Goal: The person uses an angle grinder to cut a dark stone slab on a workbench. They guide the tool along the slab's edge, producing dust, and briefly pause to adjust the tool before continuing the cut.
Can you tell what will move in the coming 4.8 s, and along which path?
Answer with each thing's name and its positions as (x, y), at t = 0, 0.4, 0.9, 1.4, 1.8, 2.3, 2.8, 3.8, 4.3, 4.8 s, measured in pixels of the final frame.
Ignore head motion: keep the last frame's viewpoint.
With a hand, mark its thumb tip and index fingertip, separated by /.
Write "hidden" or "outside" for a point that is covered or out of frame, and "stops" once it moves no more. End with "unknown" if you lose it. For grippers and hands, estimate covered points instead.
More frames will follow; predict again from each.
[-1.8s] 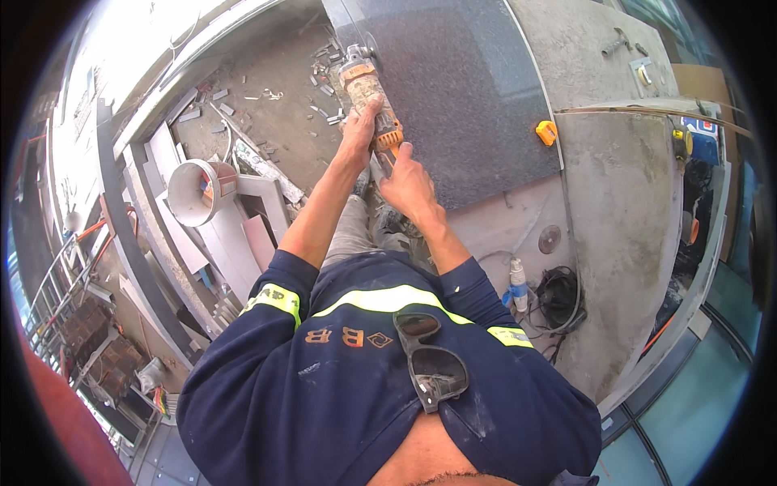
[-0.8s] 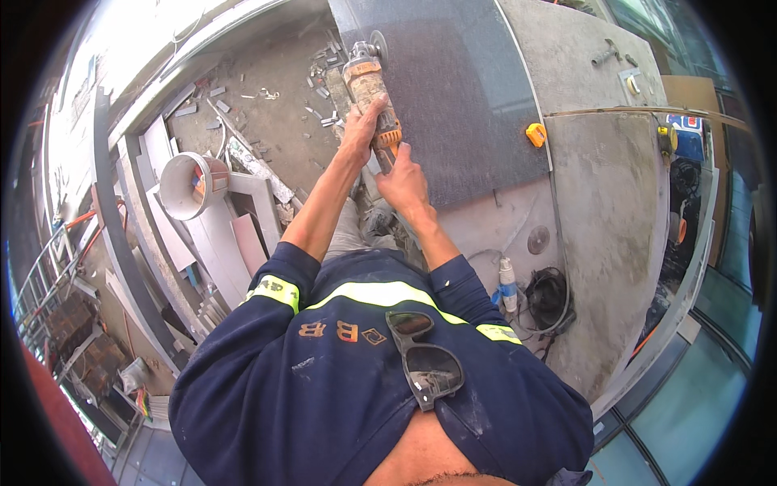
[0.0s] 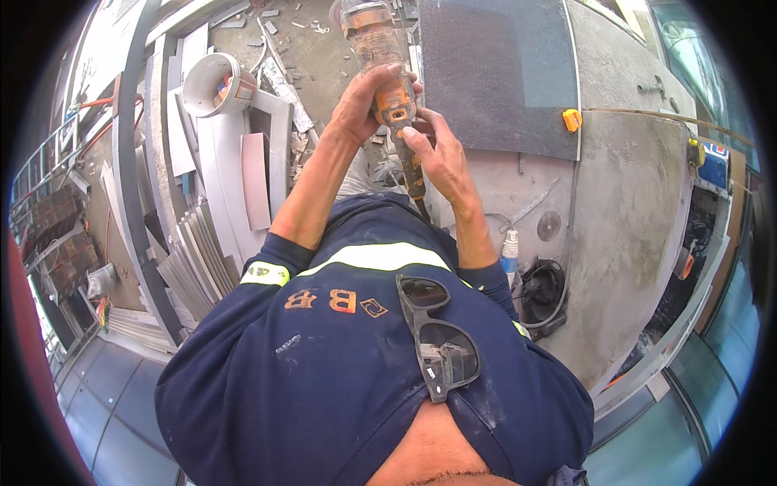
dusty orange angle grinder: (386, 73) (326, 91) (269, 99) (253, 98) (249, 102) (252, 102) (259, 103) stops
left hand: (391, 65)/(409, 74) (334, 83)/(344, 84) (271, 86)/(288, 86) (256, 88)/(269, 85) (252, 90)/(264, 86) (260, 92)/(266, 85) (267, 92)/(271, 86) (246, 85)/(269, 81) stops
right hand: (404, 130)/(414, 112) (346, 123)/(364, 106) (286, 119)/(306, 106) (270, 119)/(284, 107) (263, 121)/(278, 108) (264, 125)/(282, 111) (266, 131)/(287, 117) (267, 115)/(288, 103) (263, 119)/(288, 99) (259, 131)/(293, 96)

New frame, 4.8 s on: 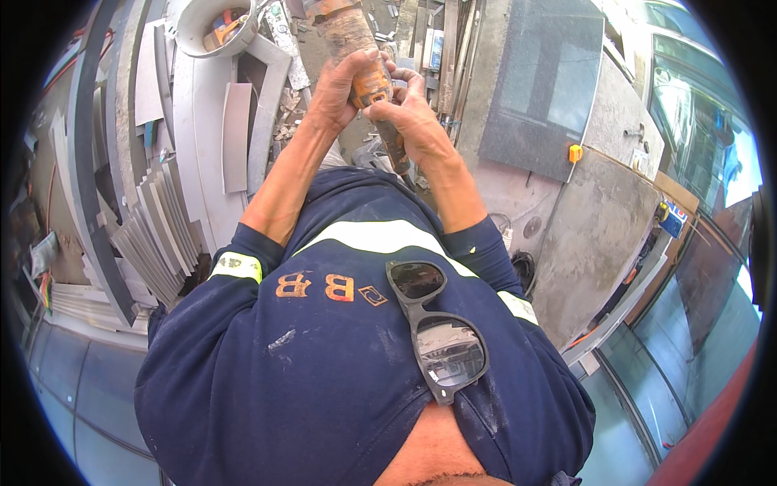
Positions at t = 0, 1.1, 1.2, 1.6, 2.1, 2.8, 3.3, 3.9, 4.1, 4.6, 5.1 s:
left hand: (368, 53)/(382, 55) (379, 88)/(366, 66) (379, 88)/(357, 63) (364, 100)/(334, 57) (368, 96)/(337, 62) (366, 100)/(336, 68) (364, 102)/(331, 68) (360, 102)/(336, 70) (366, 100)/(340, 68) (363, 102)/(335, 72) (366, 100)/(343, 81)
right hand: (365, 110)/(392, 77) (385, 135)/(394, 126) (384, 136)/(393, 126) (378, 140)/(388, 131) (377, 141)/(388, 135) (380, 142)/(390, 134) (381, 142)/(390, 134) (381, 142)/(390, 133) (378, 140)/(389, 131) (377, 143)/(382, 134) (374, 147)/(380, 140)

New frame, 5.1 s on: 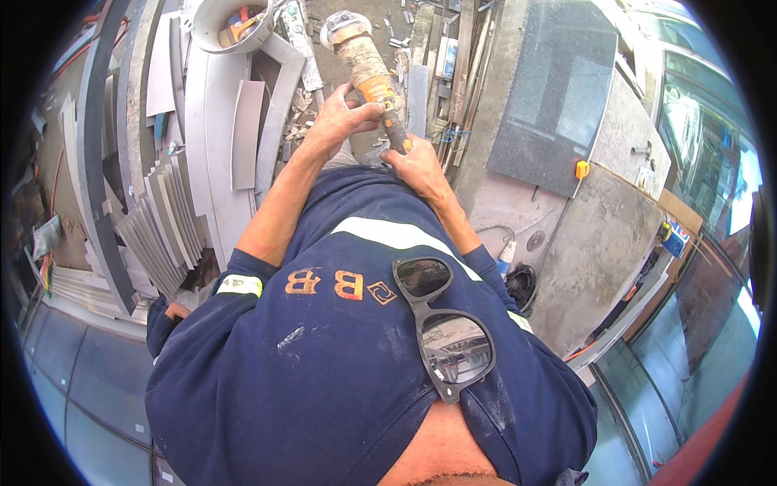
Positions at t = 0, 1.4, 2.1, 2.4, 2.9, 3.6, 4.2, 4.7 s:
dusty orange angle grinder: (371, 77) (372, 74) (383, 60) (385, 61) (386, 62) (427, 71) (497, 69) (524, 64)
left hand: (379, 109)/(356, 88) (377, 103)/(375, 92) (393, 88)/(389, 87) (393, 94)/(391, 90) (389, 90)/(394, 90) (439, 105)/(427, 100) (518, 71)/(504, 61) (539, 69)/(526, 63)
right hand: (384, 155)/(390, 148) (386, 150)/(392, 141) (393, 140)/(400, 132) (393, 139)/(402, 132) (393, 141)/(401, 134) (429, 150)/(431, 142) (484, 148)/(495, 138) (498, 117)/(517, 112)

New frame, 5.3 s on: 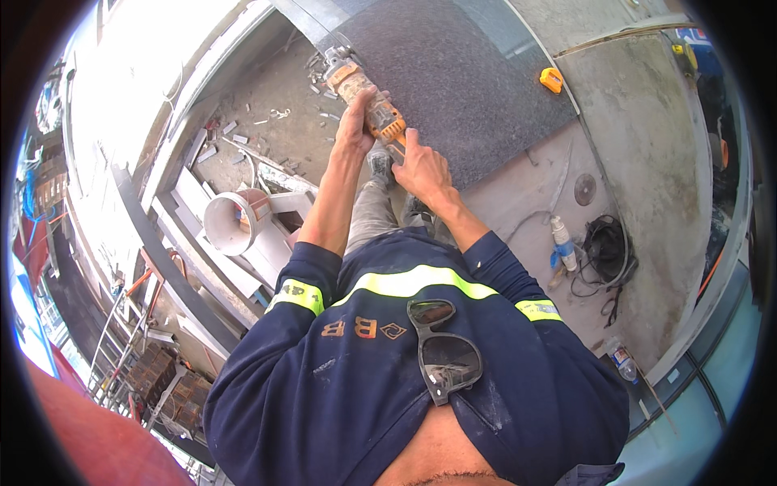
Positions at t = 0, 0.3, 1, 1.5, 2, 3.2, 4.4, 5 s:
dusty orange angle grinder: (365, 100) (356, 90) (355, 88) (363, 97) (357, 87) (370, 102) (362, 96) (371, 103)
right hand: (398, 166)/(411, 141) (391, 149)/(401, 126) (396, 154)/(405, 123) (410, 170)/(417, 139) (396, 149)/(402, 125) (411, 168)/(417, 141) (405, 161)/(410, 135) (414, 172)/(420, 145)

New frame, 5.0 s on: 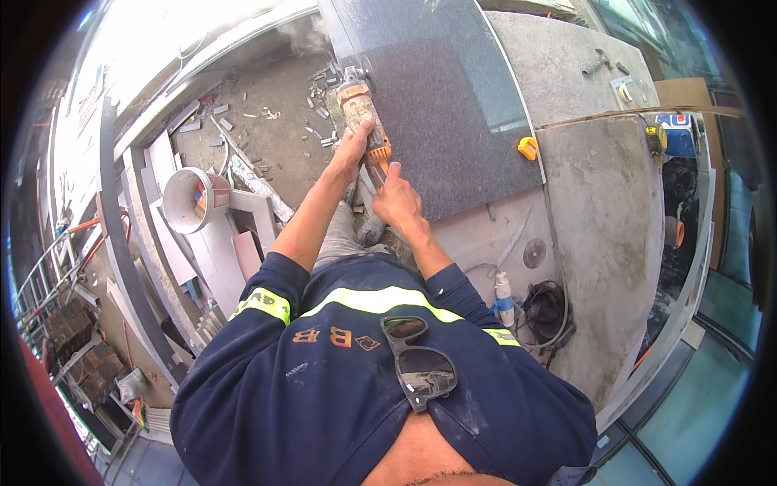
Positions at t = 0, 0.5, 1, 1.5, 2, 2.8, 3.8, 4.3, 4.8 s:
right hand: (381, 196)/(394, 173) (381, 197)/(395, 172) (378, 182)/(390, 157) (384, 202)/(397, 176) (383, 201)/(396, 177) (385, 206)/(398, 183) (387, 208)/(399, 185) (383, 201)/(396, 178) (382, 195)/(393, 174)

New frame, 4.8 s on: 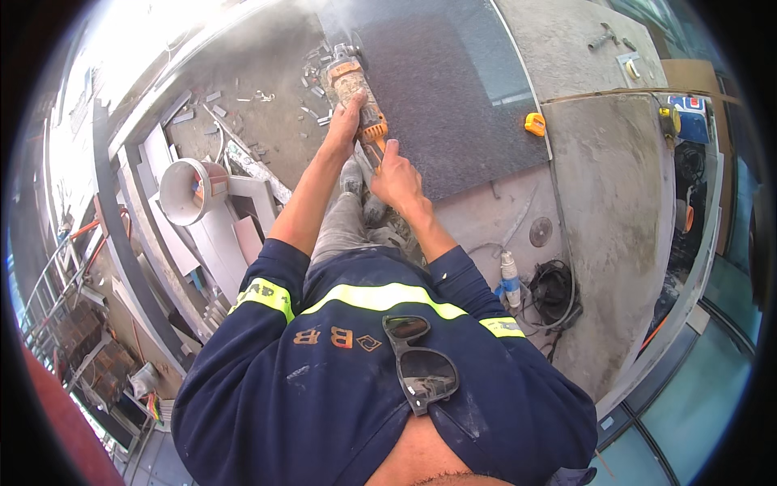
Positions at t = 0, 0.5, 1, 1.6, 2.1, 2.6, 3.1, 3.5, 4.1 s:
dusty orange angle grinder: (357, 98) (359, 108) (364, 118) (356, 102) (363, 112) (356, 102) (368, 123) (358, 102) (361, 110)
left hand: (362, 92)/(367, 96) (364, 97)/(368, 103) (366, 109)/(370, 111) (361, 95)/(365, 98) (367, 103)/(375, 111) (361, 92)/(368, 101) (369, 113)/(375, 119) (361, 91)/(367, 99) (365, 99)/(369, 105)
right hand: (380, 176)/(391, 153) (383, 185)/(393, 162) (387, 196)/(396, 174) (382, 178)/(391, 156) (387, 192)/(396, 169) (382, 178)/(390, 157) (390, 204)/(401, 181) (381, 179)/(391, 156) (385, 187)/(396, 164)

